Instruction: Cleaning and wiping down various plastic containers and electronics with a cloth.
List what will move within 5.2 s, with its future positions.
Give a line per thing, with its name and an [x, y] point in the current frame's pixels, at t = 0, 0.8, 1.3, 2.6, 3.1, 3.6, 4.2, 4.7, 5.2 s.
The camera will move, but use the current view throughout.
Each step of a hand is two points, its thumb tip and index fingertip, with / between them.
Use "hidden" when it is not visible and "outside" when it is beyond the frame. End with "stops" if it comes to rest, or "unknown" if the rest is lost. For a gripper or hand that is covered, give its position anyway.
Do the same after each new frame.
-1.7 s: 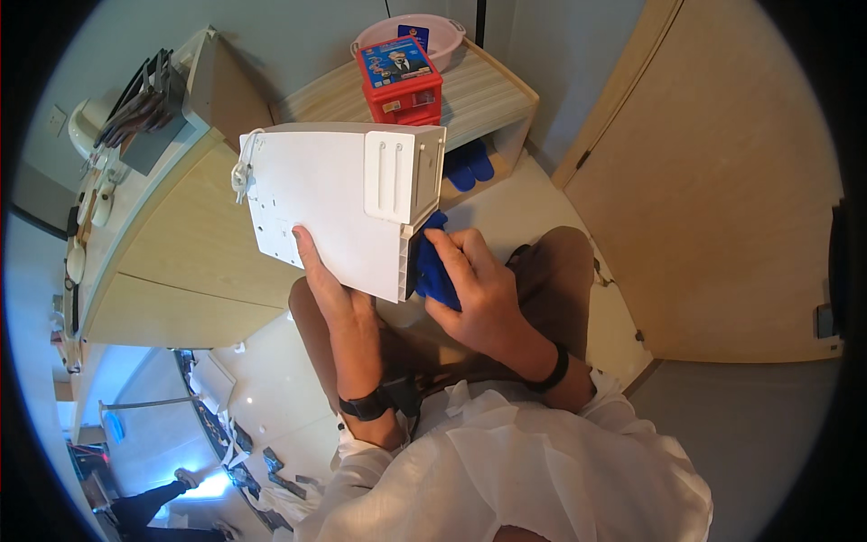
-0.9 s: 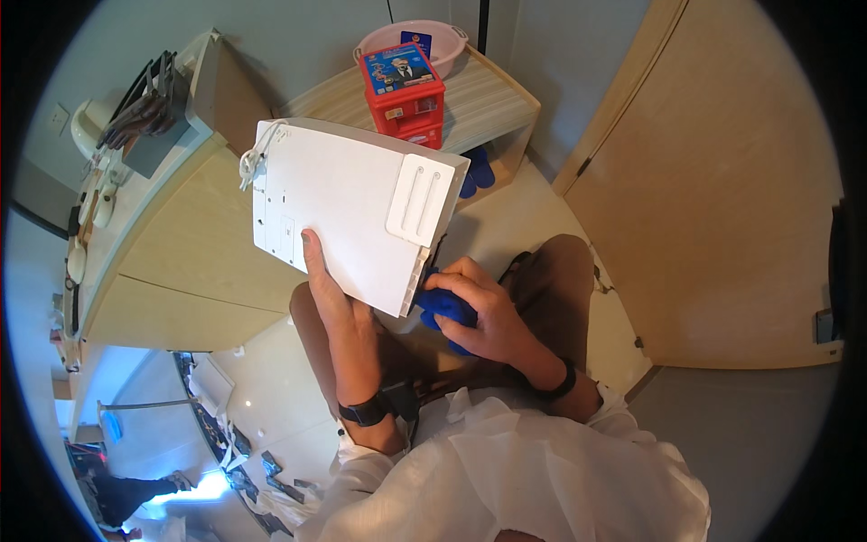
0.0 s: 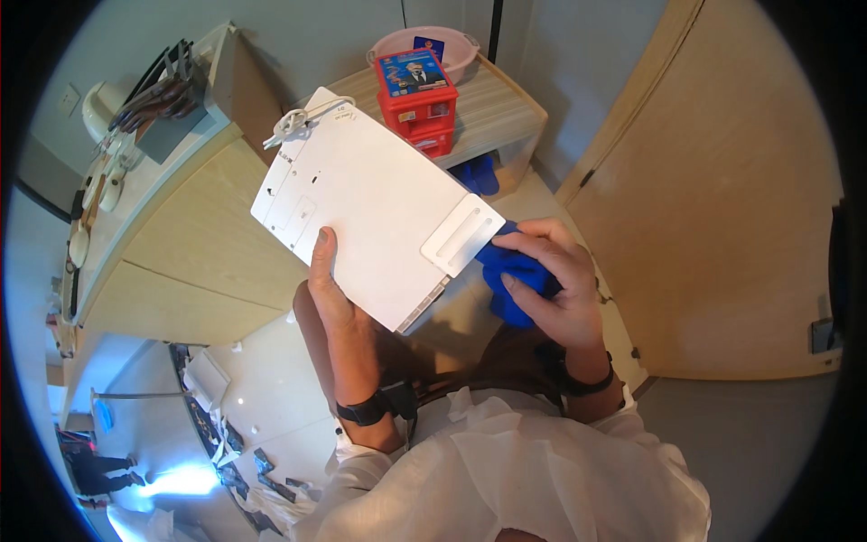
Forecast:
white appliance with dark transparent front: [375, 213] [392, 225] [409, 220] [411, 239] [387, 220] [381, 215] [420, 244] [422, 232] [411, 235]
blue cleaning cloth: [512, 275] [423, 211] [464, 180] [452, 180] [460, 216] [455, 223] [465, 198] [487, 236] [479, 252]
white power cord with adapter plug: [294, 125] [392, 113] [426, 94] hidden hidden hidden hidden hidden hidden
left hand: [327, 227]/[333, 207] [367, 238]/[350, 204] [394, 243]/[336, 201] [418, 275]/[352, 207] [365, 266]/[334, 210] [364, 254]/[333, 210] [412, 263]/[366, 211] [392, 251]/[363, 205] [313, 255]/[375, 236]
right hand: [511, 279]/[504, 241] [429, 255]/[423, 184] [443, 175]/[481, 104] [441, 171]/[471, 108] [452, 224]/[481, 153] [455, 239]/[487, 178] [460, 183]/[490, 125] [480, 215]/[495, 180] [475, 235]/[493, 197]

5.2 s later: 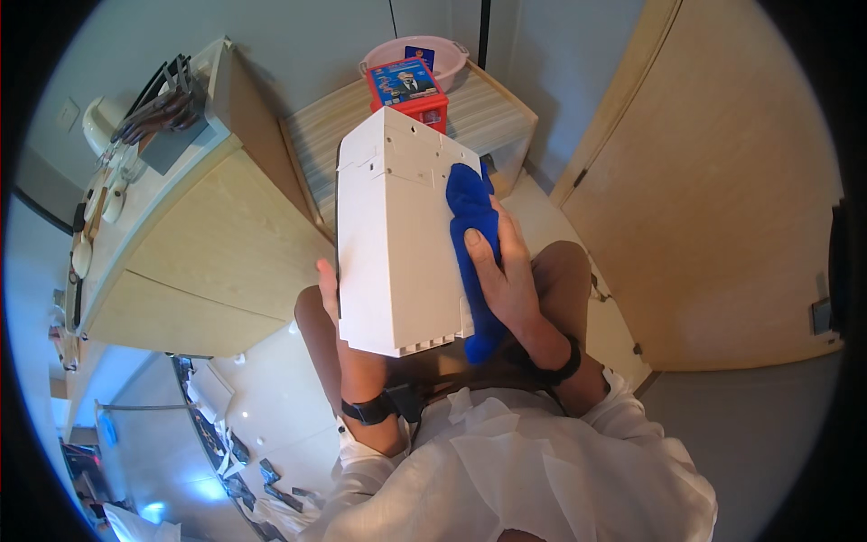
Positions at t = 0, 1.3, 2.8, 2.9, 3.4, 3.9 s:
white appliance with dark transparent front: [406, 237] [418, 267] [440, 246] [438, 245] [421, 269] [423, 266]
blue cleaning cloth: [473, 251] [415, 200] [359, 322] [361, 317] [413, 262] [459, 212]
left hand: [312, 259]/[372, 239] [330, 256]/[387, 231] [354, 251]/[400, 236] stops
right hand: [468, 234]/[485, 198] [387, 174]/[385, 100] [387, 379]/[335, 334] [385, 373]/[336, 329] [391, 249]/[374, 202] [439, 187]/[444, 135]

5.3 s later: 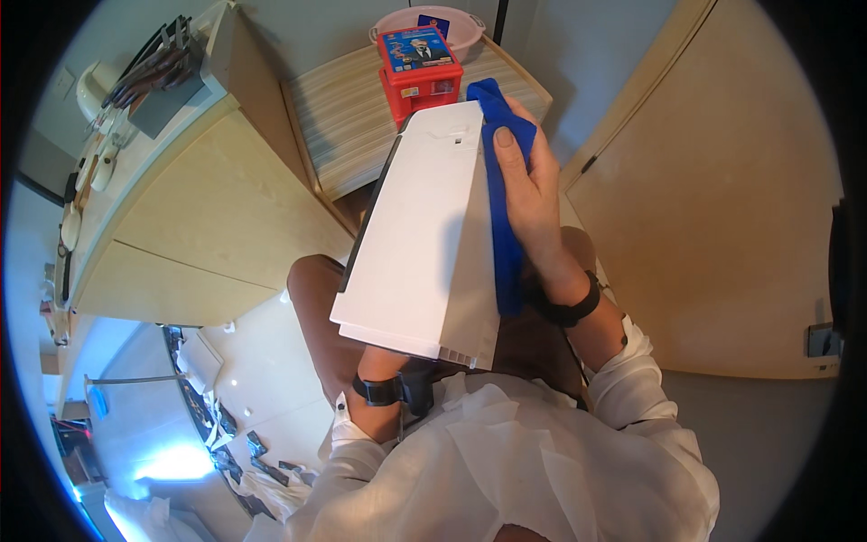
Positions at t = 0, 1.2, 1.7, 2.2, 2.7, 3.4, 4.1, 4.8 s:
white appliance with dark transparent front: [427, 237] [453, 250] [459, 246] [457, 242] [434, 219] [437, 212] [432, 206] [461, 263]
blue cleaning cloth: [503, 183] [501, 152] [490, 139] [441, 164] [444, 252] [453, 286] [451, 272] [475, 179]
left hand: [419, 322]/[410, 294] [398, 241]/[424, 234] [377, 232]/[412, 227] [386, 237]/[407, 236] [373, 215]/[407, 211] [366, 220]/[402, 220] [371, 238]/[409, 216] [384, 232]/[417, 232]
right hand: [502, 131]/[502, 99] [499, 157]/[477, 100] [490, 133]/[475, 81] [447, 185]/[426, 136] [451, 291]/[418, 229] [469, 342]/[427, 276] [447, 306]/[429, 249] [468, 201]/[451, 147]

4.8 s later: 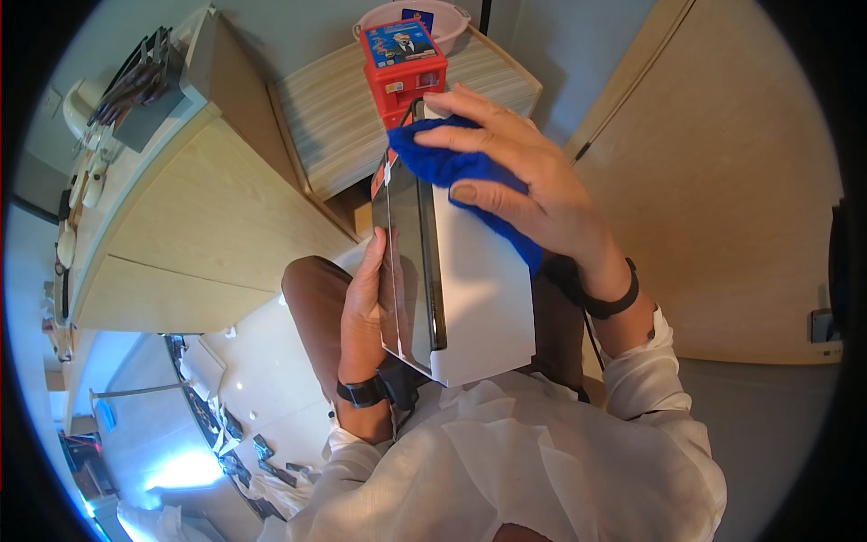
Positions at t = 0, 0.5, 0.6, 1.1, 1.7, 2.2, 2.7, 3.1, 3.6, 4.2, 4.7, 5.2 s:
white appliance with dark transparent front: [454, 257] [450, 235] [439, 229] [342, 231] [344, 253] [393, 197] [397, 209] [397, 200] [418, 191] [452, 182] [443, 190] [440, 180]
blue cleaning cloth: [458, 173] [495, 141] [488, 153] [462, 260] [471, 299] [502, 304] [474, 299] [469, 288] [475, 283] [494, 296] [495, 307] [484, 285]
white power cord with adapter plug: hidden hidden hidden hidden hidden hidden hidden hidden hidden [394, 224] [381, 243] [385, 295]
left hand: [374, 231]/[409, 229] [369, 226]/[398, 226] [358, 230]/[390, 226] [348, 225]/[393, 214] [347, 221]/[387, 200] [324, 230]/[347, 208] [352, 210]/[330, 205] [355, 203]/[325, 204] [384, 201]/[341, 193] [372, 202]/[349, 180] [392, 252]/[396, 240] [363, 264]/[378, 270]
right hand: [453, 197]/[432, 142] [506, 128]/[484, 103] [496, 152]/[476, 128] [486, 203]/[453, 207] [457, 235]/[434, 239] [506, 229]/[472, 226] [462, 270]/[480, 215] [446, 255]/[481, 194] [467, 236]/[480, 202] [524, 221]/[505, 215] [523, 224]/[504, 220] [505, 210]/[489, 207]

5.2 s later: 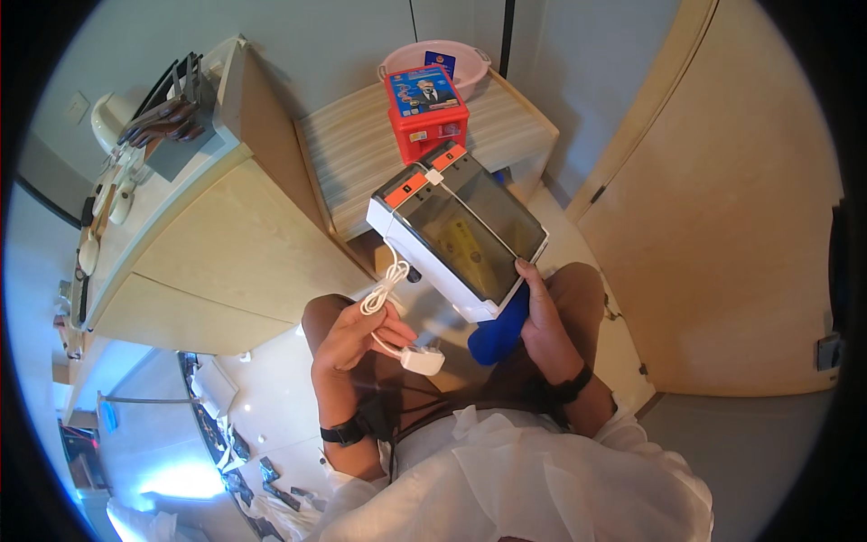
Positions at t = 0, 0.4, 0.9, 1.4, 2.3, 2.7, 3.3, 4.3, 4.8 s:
white appliance with dark transparent front: [458, 230] [419, 245] [385, 223] [380, 204] [391, 218] [401, 239] [372, 195] [392, 232] [388, 233]
blue cleaning cloth: [497, 332] [468, 338] [418, 308] [404, 284] [437, 275] [466, 282] [462, 208] [476, 273] [473, 265]
white power cord with adapter plug: [402, 339] [418, 319] [395, 230] [388, 214] [385, 287] [393, 302] [401, 271] [412, 292] [412, 289]
left hand: [383, 309]/[396, 315] [374, 283]/[392, 279] [367, 236]/[371, 234] [364, 217]/[363, 216] [364, 236]/[376, 255] [375, 250]/[390, 263] [353, 221]/[374, 227] [378, 248]/[385, 253] [378, 246]/[385, 253]
right hand: [519, 261]/[504, 257] [467, 271]/[462, 268] [415, 251]/[423, 239] [401, 229]/[416, 219] [423, 226]/[428, 217] [444, 245]/[449, 229] [441, 169]/[454, 144] [455, 248]/[454, 229] [452, 248]/[452, 220]

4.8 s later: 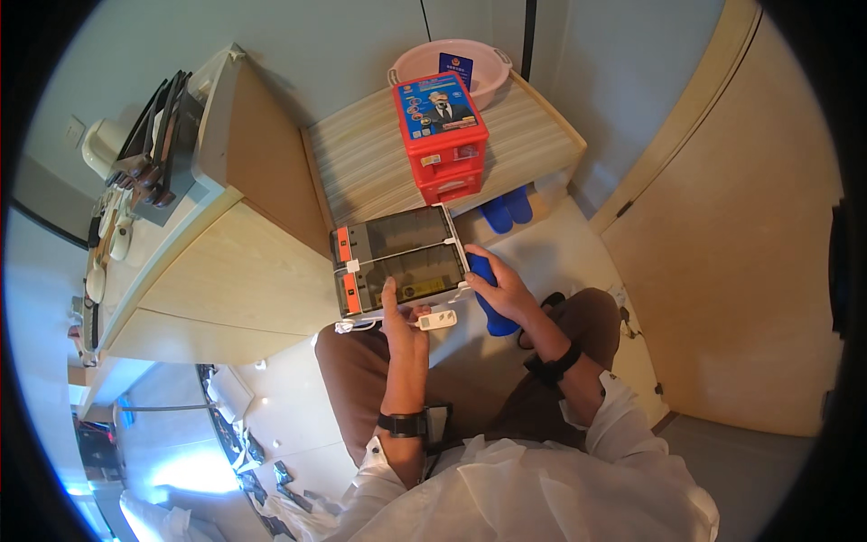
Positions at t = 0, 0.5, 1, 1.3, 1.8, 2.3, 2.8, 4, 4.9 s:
white appliance with dark transparent front: [400, 263] [394, 258] [388, 253] [387, 251] [389, 262] [390, 246] [398, 230] [349, 136] [344, 114]
blue cleaning cloth: [490, 298] [476, 295] [472, 284] [471, 282] [470, 255] [465, 243] [470, 254] [400, 199] [422, 236]
white power cord with adapter plug: [425, 321] [427, 305] [423, 298] [424, 295] [451, 299] [448, 283] [438, 282] [372, 166] [366, 145]
left hand: [389, 278]/[398, 281] [386, 270]/[397, 273] [377, 265]/[389, 265] [377, 266]/[388, 264] [394, 273]/[413, 269] [395, 254]/[410, 248] [390, 244]/[407, 245] [323, 144]/[347, 152] [329, 116]/[337, 117]
right hand: [468, 280]/[469, 248] [457, 279]/[462, 244] [453, 271]/[456, 235] [450, 269]/[452, 232] [456, 256]/[453, 222] [451, 242]/[451, 210] [457, 249]/[459, 215] [384, 175]/[392, 149] [409, 230]/[410, 203]

